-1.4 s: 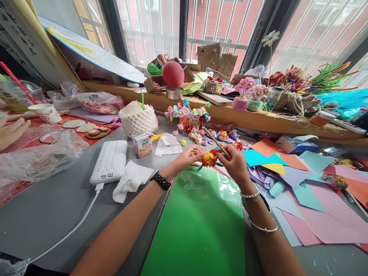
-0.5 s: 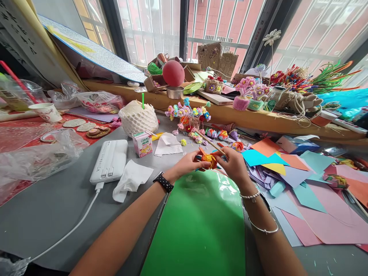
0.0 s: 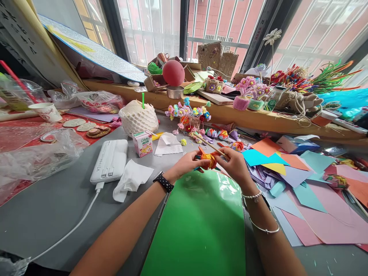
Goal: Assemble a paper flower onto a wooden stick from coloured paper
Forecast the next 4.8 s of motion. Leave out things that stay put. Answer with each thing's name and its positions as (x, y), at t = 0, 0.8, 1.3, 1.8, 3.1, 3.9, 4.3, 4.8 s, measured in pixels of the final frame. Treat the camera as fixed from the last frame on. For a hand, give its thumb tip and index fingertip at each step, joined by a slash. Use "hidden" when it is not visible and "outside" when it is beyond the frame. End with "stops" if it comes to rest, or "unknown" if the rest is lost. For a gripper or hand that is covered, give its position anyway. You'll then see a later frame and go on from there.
orange paper flower with blue leaves: (208, 160) (206, 159) (208, 156) (203, 149) (205, 157) (205, 161) (203, 161) (206, 156)
thin wooden stick: (210, 146) (220, 142) (228, 137) (226, 137) (197, 160) (197, 164) (197, 158) (197, 150)
left hand: (212, 161)/(209, 157) (211, 159)/(208, 156) (207, 154)/(203, 146) (209, 158)/(202, 140) (210, 167)/(207, 153) (209, 170)/(211, 160) (209, 164)/(210, 161) (197, 145)/(193, 146)
right hand: (216, 156)/(214, 156) (222, 161)/(209, 156) (217, 154)/(216, 153) (212, 153)/(214, 154) (210, 164)/(212, 162) (211, 168)/(212, 169) (209, 163)/(211, 164) (209, 156)/(211, 158)

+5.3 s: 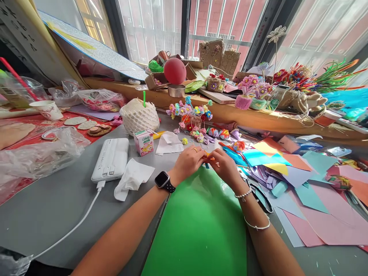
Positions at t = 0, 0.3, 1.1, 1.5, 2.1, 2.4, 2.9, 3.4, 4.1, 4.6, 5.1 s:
orange paper flower with blue leaves: (208, 158) (207, 158) (206, 158) (207, 157) (208, 158) (208, 157) (208, 157) (208, 156) (208, 156) (208, 155) (213, 149)
left hand: (205, 158)/(206, 159) (203, 159)/(204, 159) (200, 158)/(202, 161) (202, 160)/(202, 161) (204, 162)/(204, 162) (204, 162)/(203, 162) (204, 161)/(204, 161) (204, 161)/(204, 160) (204, 161)/(204, 161) (204, 161)/(207, 153) (190, 140)/(192, 143)
right hand: (207, 159)/(207, 162) (207, 160)/(206, 162) (206, 161)/(206, 163) (206, 162)/(209, 164) (206, 163)/(213, 169) (206, 162)/(214, 167) (206, 162)/(214, 166) (206, 162)/(214, 165) (206, 162)/(214, 165) (206, 160)/(215, 164) (210, 155)/(218, 160)

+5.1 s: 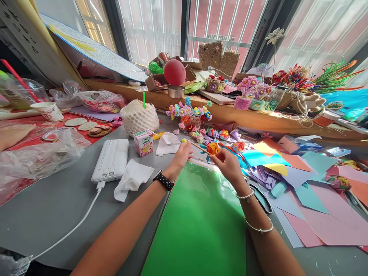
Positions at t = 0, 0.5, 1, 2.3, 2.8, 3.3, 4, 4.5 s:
orange paper flower with blue leaves: (212, 150) (204, 152) stops
thin wooden stick: (198, 148) (192, 152) (194, 151) stops
left hand: (189, 141)/(192, 143) (192, 141)/(202, 144) (196, 142)/(205, 149) (197, 146)/(203, 154) stops
right hand: (209, 155)/(218, 160) (204, 160)/(211, 164) (205, 159)/(213, 163) (206, 157)/(212, 162) (206, 157)/(212, 158) (206, 157)/(209, 158) stops

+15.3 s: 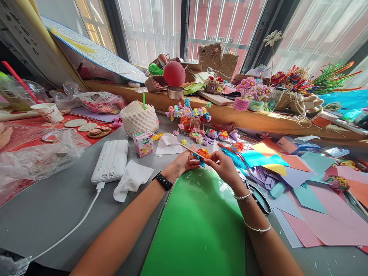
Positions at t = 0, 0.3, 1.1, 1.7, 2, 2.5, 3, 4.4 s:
thin wooden stick: (193, 152) (192, 152) (193, 152) (193, 152) (193, 151) (194, 151) (194, 151) (222, 142)

